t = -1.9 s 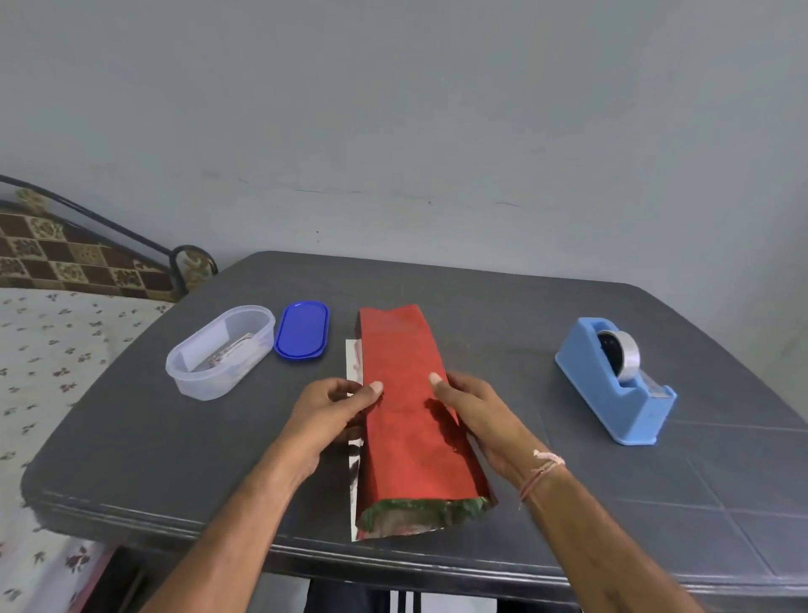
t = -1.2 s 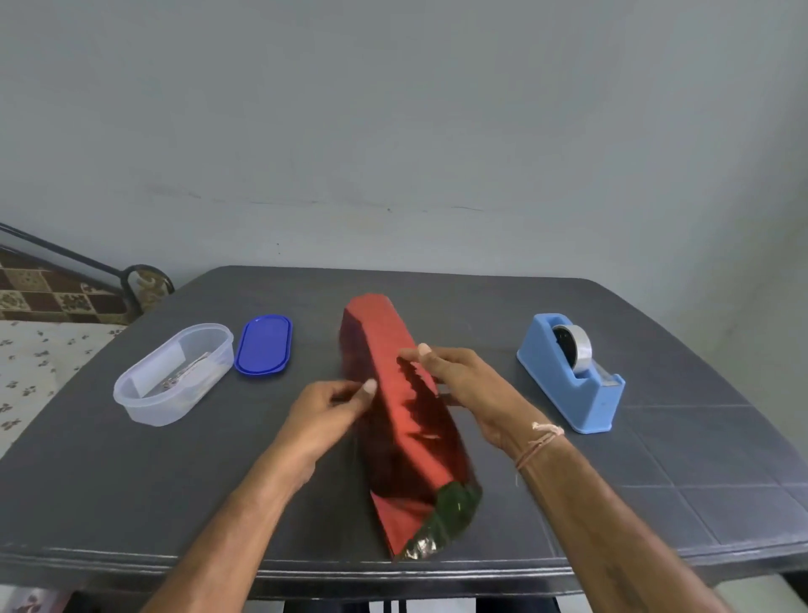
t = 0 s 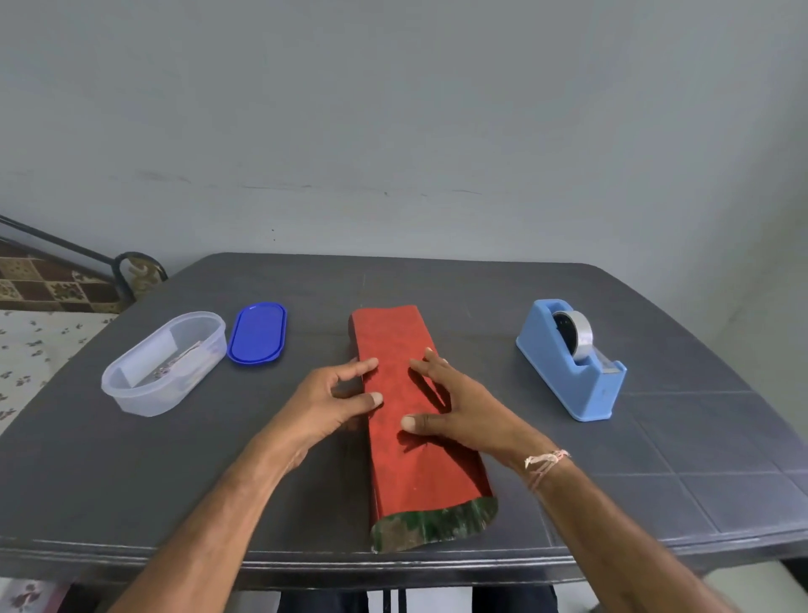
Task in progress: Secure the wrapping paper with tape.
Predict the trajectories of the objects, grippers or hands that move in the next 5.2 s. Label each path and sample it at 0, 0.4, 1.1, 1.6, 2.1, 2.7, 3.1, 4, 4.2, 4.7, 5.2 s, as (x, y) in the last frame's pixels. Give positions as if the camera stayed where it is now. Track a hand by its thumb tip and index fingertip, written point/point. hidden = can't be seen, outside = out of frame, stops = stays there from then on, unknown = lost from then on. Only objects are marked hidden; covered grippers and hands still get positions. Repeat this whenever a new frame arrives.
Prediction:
box wrapped in red foil paper: (409, 417) (426, 415) (428, 413) (434, 406) (440, 398) stops
left hand: (385, 396)/(382, 354) (402, 389)/(395, 348) (409, 394)/(399, 344) (408, 401)/(398, 347) (414, 372)/(416, 336) (433, 372)/(421, 323) (437, 380)/(426, 323) stops
right hand: (399, 423)/(410, 354) (422, 415)/(445, 345) (450, 394)/(443, 373) (449, 376)/(443, 353) (430, 376)/(441, 329) (440, 355)/(426, 329) (460, 359)/(452, 333) (565, 345)/(569, 360) (561, 350)/(571, 356) (567, 350)/(566, 356) (565, 364)/(571, 378)

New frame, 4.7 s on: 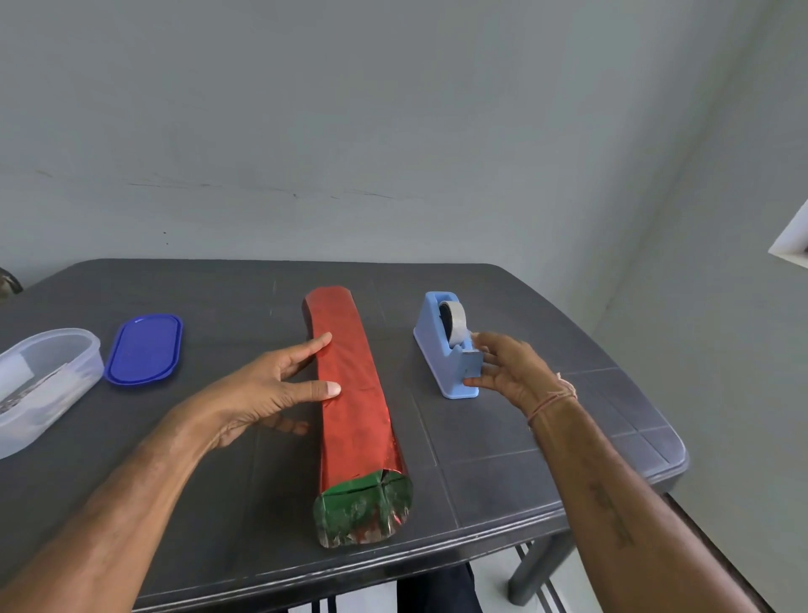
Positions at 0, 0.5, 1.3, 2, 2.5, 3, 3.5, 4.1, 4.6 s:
piece of clear tape: hidden hidden (476, 370) (332, 361) (341, 370) stops
left hand: (342, 384)/(333, 327) (341, 386)/(331, 327) (344, 392)/(337, 332) (345, 396)/(330, 332) (345, 395)/(330, 332) (347, 394)/(329, 333) (346, 394)/(333, 330) (334, 360)/(336, 330) (334, 349)/(337, 334)
right hand: (469, 344)/(469, 349) (468, 357)/(475, 369) (471, 382)/(467, 396) (322, 356)/(344, 369) (366, 354)/(386, 344) (365, 324)/(374, 317) (348, 357)/(374, 355) (344, 347)/(358, 350) (473, 337)/(480, 348)

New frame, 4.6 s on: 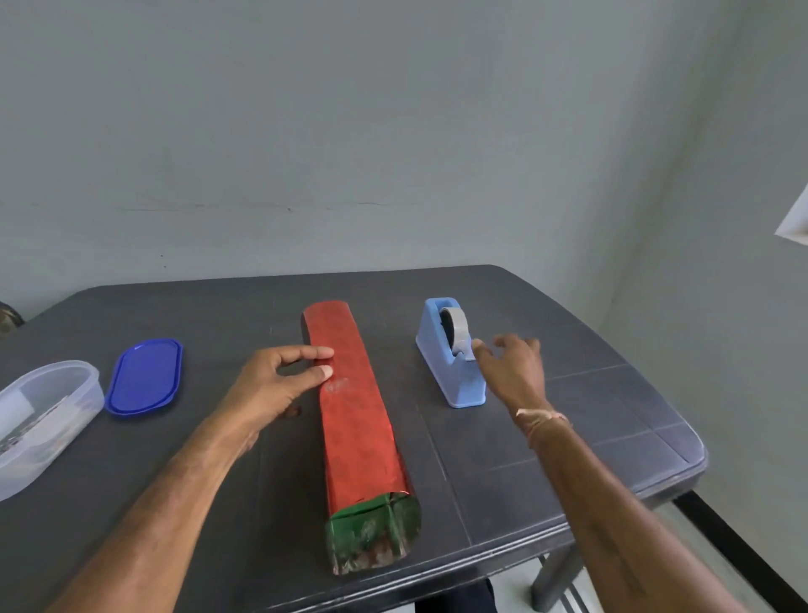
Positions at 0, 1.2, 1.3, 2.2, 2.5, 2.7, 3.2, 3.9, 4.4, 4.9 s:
piece of clear tape: hidden hidden hidden (467, 354) (473, 357) (474, 365) (472, 374) (354, 323) (329, 324) (319, 331)
left hand: (333, 366)/(336, 350) (331, 368)/(336, 348) (332, 367)/(336, 348) (331, 367)/(334, 348) (332, 367)/(336, 349) (333, 364)/(336, 345) (333, 366)/(336, 340) (328, 348)/(332, 330) stops
right hand: (476, 344)/(484, 353) (473, 349)/(473, 357) (473, 346)/(480, 356) (471, 357)/(474, 370) (473, 363)/(475, 379) (473, 372)/(471, 380) (466, 389)/(468, 398) (358, 331)/(361, 342) (331, 318)/(343, 331) (315, 325)/(338, 334)

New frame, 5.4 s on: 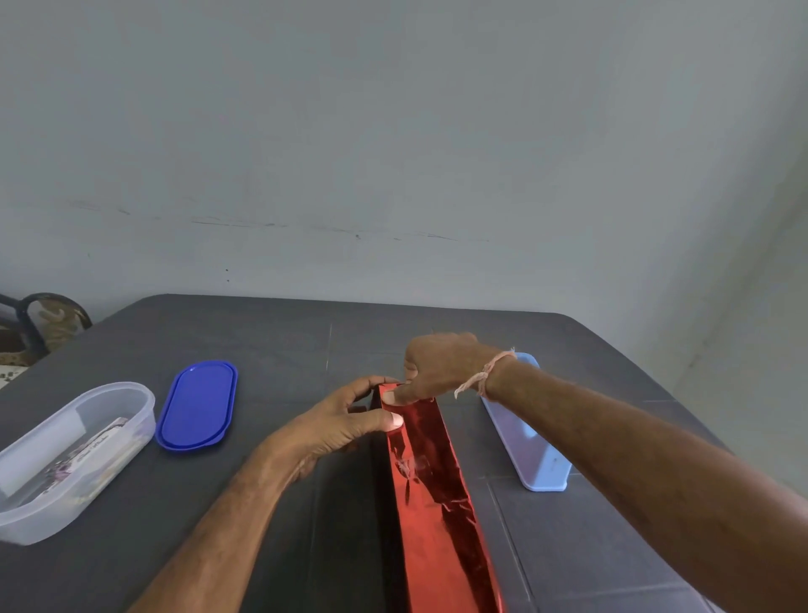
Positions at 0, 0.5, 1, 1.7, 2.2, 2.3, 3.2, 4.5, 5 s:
box wrapped in red foil paper: (427, 490) (427, 491) (426, 484) (436, 524) (441, 513) (441, 514) (445, 528) (447, 532) (448, 539)
piece of clear tape: hidden hidden hidden hidden hidden hidden hidden (558, 445) (563, 466)
left hand: (405, 417)/(401, 383) (406, 418)/(403, 383) (406, 414)/(381, 371) (423, 513)/(415, 466) (437, 506)/(416, 438) (439, 509)/(417, 437) (445, 527)/(423, 458) (451, 544)/(423, 451) (460, 571)/(420, 456)
right hand: (381, 395)/(419, 383) (386, 398)/(438, 386) (424, 389)/(437, 378) (516, 448)/(530, 426) (547, 426)/(561, 432) (544, 425)/(557, 428) (550, 418)/(545, 422) (554, 449)/(559, 463) (559, 478)/(552, 499)

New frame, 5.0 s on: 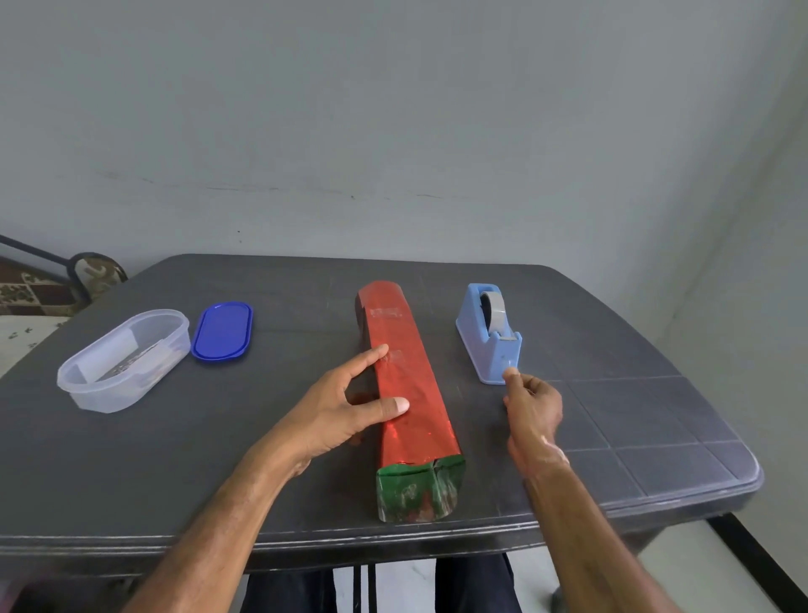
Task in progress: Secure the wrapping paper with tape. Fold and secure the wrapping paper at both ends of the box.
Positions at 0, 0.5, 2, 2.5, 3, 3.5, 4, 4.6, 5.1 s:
box wrapped in red foil paper: (405, 387) (401, 386) (399, 386) (400, 386) (404, 387) (417, 379) (416, 338) (415, 357) (416, 363)
piece of clear tape: (509, 358) (388, 367) hidden (398, 382) (401, 385) hidden hidden hidden hidden
left hand: (410, 398)/(388, 338) (408, 401)/(391, 339) (413, 402)/(392, 336) (409, 400)/(391, 336) (382, 362)/(364, 322) (386, 331)/(366, 332) (411, 308)/(382, 260) (398, 304)/(395, 272) (409, 320)/(400, 294)
right hand: (509, 371)/(502, 386) (386, 364)/(409, 377) unknown

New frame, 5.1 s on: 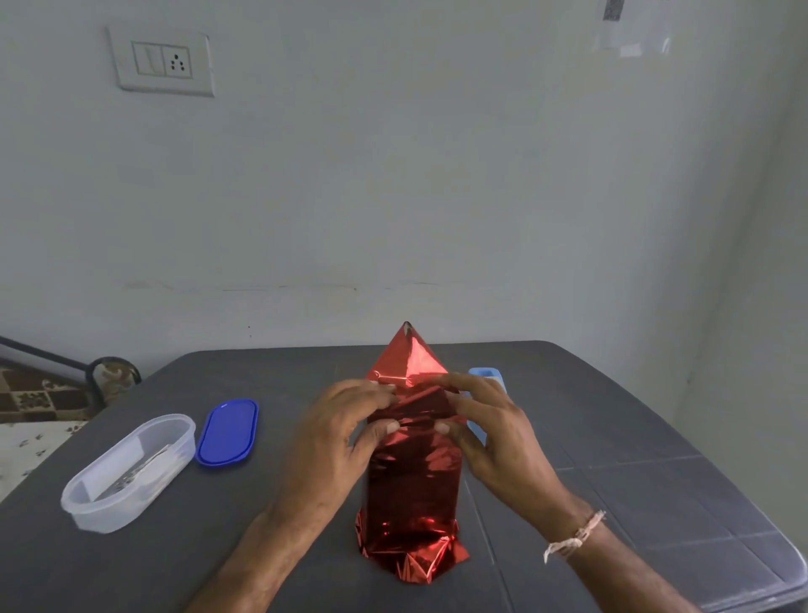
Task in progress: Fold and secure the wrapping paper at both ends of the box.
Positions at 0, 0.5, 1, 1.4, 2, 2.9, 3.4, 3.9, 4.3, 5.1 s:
left hand: (403, 424)/(394, 397) (411, 401)/(406, 395) (404, 386)/(405, 375) (400, 384)/(370, 355) (401, 394)/(396, 381) (403, 380)/(399, 381) (399, 383)/(398, 375) (398, 385)/(395, 376) stops
right hand: (437, 414)/(429, 389) (431, 406)/(446, 420) (426, 377)/(424, 378) (424, 379)/(428, 371) (412, 374)/(416, 380) (417, 372)/(411, 373) (420, 359)/(422, 337) (408, 355)/(415, 352) (412, 377)/(415, 375) (413, 364)/(418, 364)

